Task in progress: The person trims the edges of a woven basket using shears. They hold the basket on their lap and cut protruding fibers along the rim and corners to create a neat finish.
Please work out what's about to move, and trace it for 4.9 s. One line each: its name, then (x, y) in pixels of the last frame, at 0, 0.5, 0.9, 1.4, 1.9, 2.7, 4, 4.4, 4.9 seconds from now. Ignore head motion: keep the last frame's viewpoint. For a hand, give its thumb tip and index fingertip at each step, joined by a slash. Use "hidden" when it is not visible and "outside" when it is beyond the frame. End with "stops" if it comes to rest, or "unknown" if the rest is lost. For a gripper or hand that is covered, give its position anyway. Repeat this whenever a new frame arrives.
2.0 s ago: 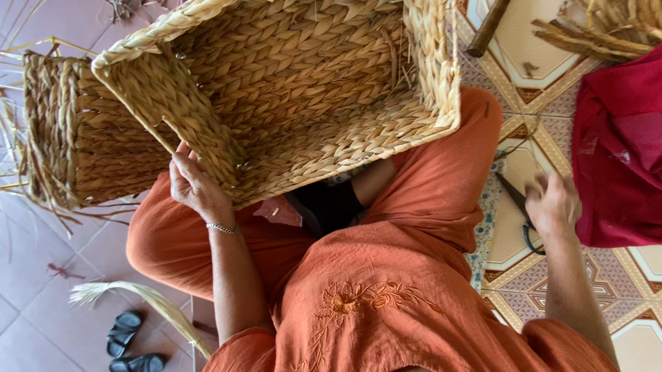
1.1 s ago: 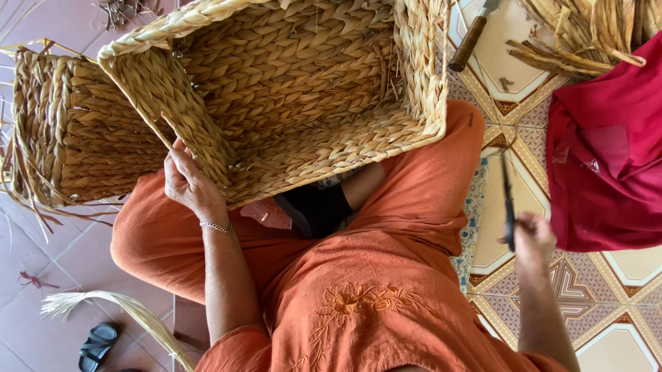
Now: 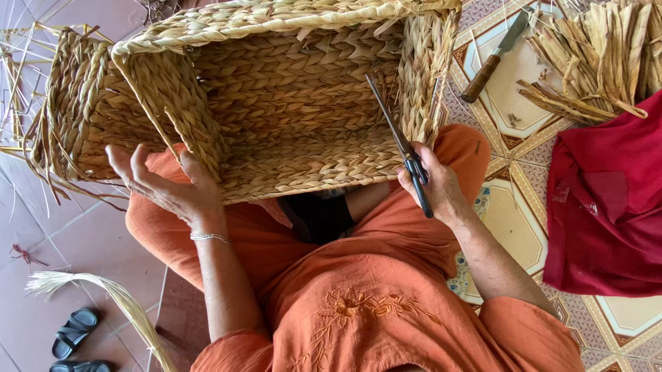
rectangular woven basket with handles: (290, 103) (287, 95) (284, 92) (298, 86) (296, 91) (297, 75) (299, 81) (302, 73) (300, 66)
black-handled shears: (405, 153) (426, 155) (418, 164) (412, 176) (412, 184) (502, 115) (489, 40) (497, 36) outside
left hand: (171, 150)/(142, 149) (390, 41)/(389, 29) (420, 33)/(430, 42) (394, 79)/(401, 82) (364, 79)/(355, 57) (387, 42)/(388, 35) (402, 71)/(400, 56) outside outside
right hand: (398, 169)/(409, 146) (436, 176)/(425, 148) (423, 193)/(421, 155) (417, 210)/(414, 172) (420, 213)/(412, 171) (507, 137)/(504, 105) (481, 76)/(504, 44) (491, 80)/(518, 39) (506, 22)/outside

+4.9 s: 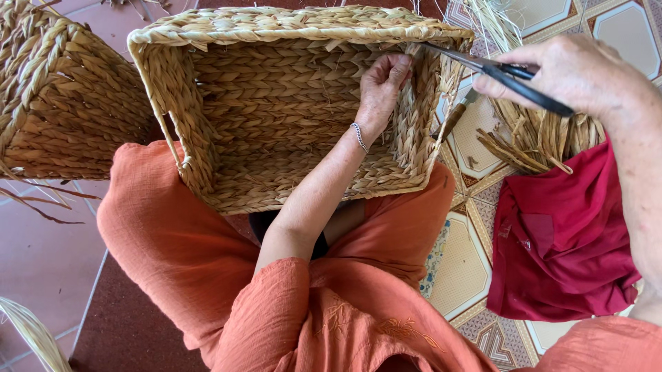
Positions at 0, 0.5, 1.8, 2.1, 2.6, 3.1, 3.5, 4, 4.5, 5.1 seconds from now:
rectangular woven basket with handles: (298, 109) (299, 108) (301, 127) (301, 121) (298, 128) (309, 154) (313, 154) (301, 151) (297, 151) (296, 149)
black-handled shears: (488, 68) (488, 68) (464, 53) (429, 46) (438, 63) (463, 112) (468, 125) (498, 159) (481, 151) (463, 135)
left hand: (406, 59)/(411, 61) (399, 65)/(398, 59) (376, 207)/(376, 179) (322, 203)/(346, 182) (297, 205)/(322, 187) (322, 237)/(341, 223) (352, 214)/(336, 208) (377, 110)/(382, 117) (377, 118)/(383, 122) (370, 118)/(373, 122)
right hand: (480, 92)/(496, 70) (485, 95)/(489, 75) (451, 63)/(455, 31) (415, 50)/(426, 34) (429, 50)/(431, 43) (449, 140)/(461, 109) (454, 148)/(467, 115) (504, 181)/(494, 146) (494, 158)/(516, 174) (470, 146)/(501, 158)

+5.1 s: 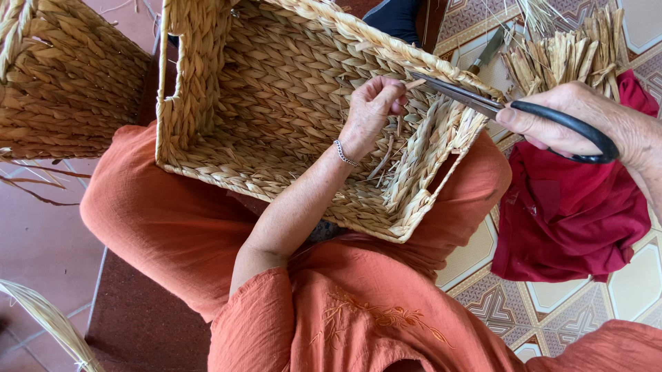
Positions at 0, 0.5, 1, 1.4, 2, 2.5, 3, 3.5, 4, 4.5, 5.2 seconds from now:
rectangular woven basket with handles: (316, 112) (311, 113) (311, 115) (324, 119) (317, 119) (315, 123) (316, 126) (315, 124) (313, 123) stops
black-handled shears: (499, 112) (478, 96) (463, 87) (527, 132) (508, 159) (469, 149) (468, 153) (459, 144) (461, 142) (454, 141) (470, 152)
left hand: (400, 86)/(401, 90) (353, 47)/(359, 50) (355, 54)/(359, 60) (392, 105)/(400, 100) (436, 148)/(434, 145) (432, 138)/(431, 142) (433, 139)/(431, 142) (433, 136)/(431, 141) (432, 133)/(428, 136) (433, 137)/(429, 137) (428, 143)/(429, 139)
right hand: (507, 122)/(534, 139) (496, 98)/(501, 112) (469, 101)/(470, 108) (545, 183)/(537, 117) (529, 201)/(517, 141) (497, 150)/(491, 128) (488, 158)/(490, 143) (476, 148)/(488, 147) (478, 153)/(492, 151) (476, 148)/(470, 126) (494, 183)/(499, 146)

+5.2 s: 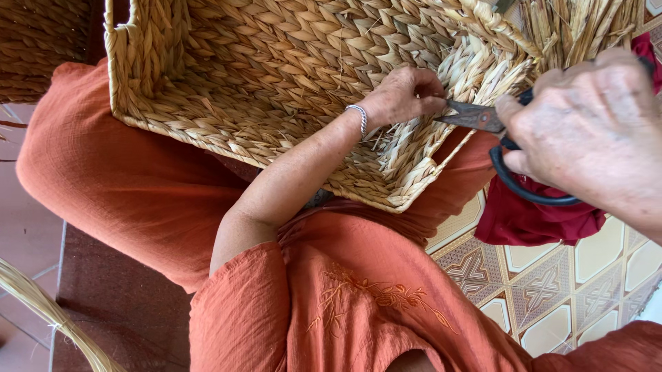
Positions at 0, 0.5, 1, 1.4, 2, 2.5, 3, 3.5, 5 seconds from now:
rectangular woven basket with handles: (302, 70) (312, 70) (312, 70) (313, 70) (316, 71) (324, 74) (335, 74) (327, 75) (337, 66)
black-handled shears: (494, 119) (468, 124) (530, 169) (529, 174) (528, 145) (510, 158) (492, 123) (493, 113) (459, 99)
left hand: (438, 105)/(439, 99) (434, 98)/(432, 97) (441, 67)/(446, 66) (481, 80)/(481, 73) (487, 72)/(486, 74) (455, 73)/(456, 64) (467, 48)/(467, 46) (470, 48)/(470, 46) outside
right hand: (517, 158)/(530, 114) (499, 138)/(505, 130) (539, 183)/(520, 167) (576, 181)/(525, 219) (558, 137)/(522, 173) (534, 151)/(503, 188) (525, 107)/(478, 143) (510, 94)/(492, 142) (475, 96)/(458, 118)

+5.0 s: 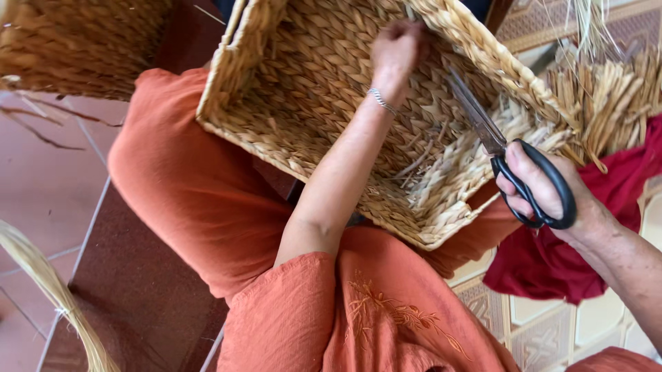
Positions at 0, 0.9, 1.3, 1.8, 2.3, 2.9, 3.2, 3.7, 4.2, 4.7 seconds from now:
rectangular woven basket with handles: (378, 109) (366, 104) (367, 105) (371, 104) (374, 100) stops
black-handled shears: (496, 149) (432, 2) outside outside (479, 62) (434, 62) (423, 60) (417, 69) (371, 36) (368, 30)
left hand: (417, 28)/(418, 24) outside outside outside (384, 19)/(386, 18) (382, 19)/(387, 19) (381, 21)/(385, 16) outside outside outside
right hand: (513, 148)/(493, 166) outside/(472, 40) outside/(455, 10) (439, 13)/(442, 8) (486, 80)/(491, 88) (431, 79)/(447, 74) (419, 82)/(429, 74) (415, 83)/(420, 76) (369, 38)/(385, 63) (363, 45)/(379, 61)

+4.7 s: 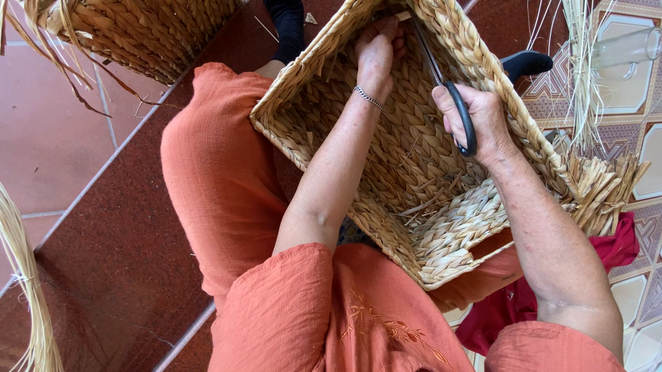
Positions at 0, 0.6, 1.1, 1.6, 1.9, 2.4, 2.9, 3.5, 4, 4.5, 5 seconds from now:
rectangular woven basket with handles: (412, 139) (412, 142) (415, 143) (417, 145) (417, 145) (405, 138) (424, 167) (419, 174) (418, 174) (416, 176) (406, 185)
black-handled shears: (442, 83) (441, 87) (442, 88) (440, 86) (442, 86) (448, 136) (443, 208) (413, 249) (410, 247) (412, 259) (463, 267)
left hand: (394, 19)/(398, 18) (394, 20)/(400, 19) (393, 24)/(398, 21) (393, 24)/(399, 22) (393, 25)/(398, 23) (383, 49)/(388, 51) (392, 127)/(390, 132) (367, 186)/(363, 183) (368, 185)/(367, 181) (370, 163)/(367, 160) (356, 172)/(348, 176)
right hand: (436, 92)/(439, 111) (438, 93)/(438, 96) (436, 97)/(435, 99) (434, 97)/(437, 95) (437, 96)/(440, 85) (443, 153)/(448, 133) (436, 230)/(447, 201) (411, 286)/(425, 243) (406, 275)/(409, 243) (414, 285)/(412, 253) (471, 287)/(459, 265)

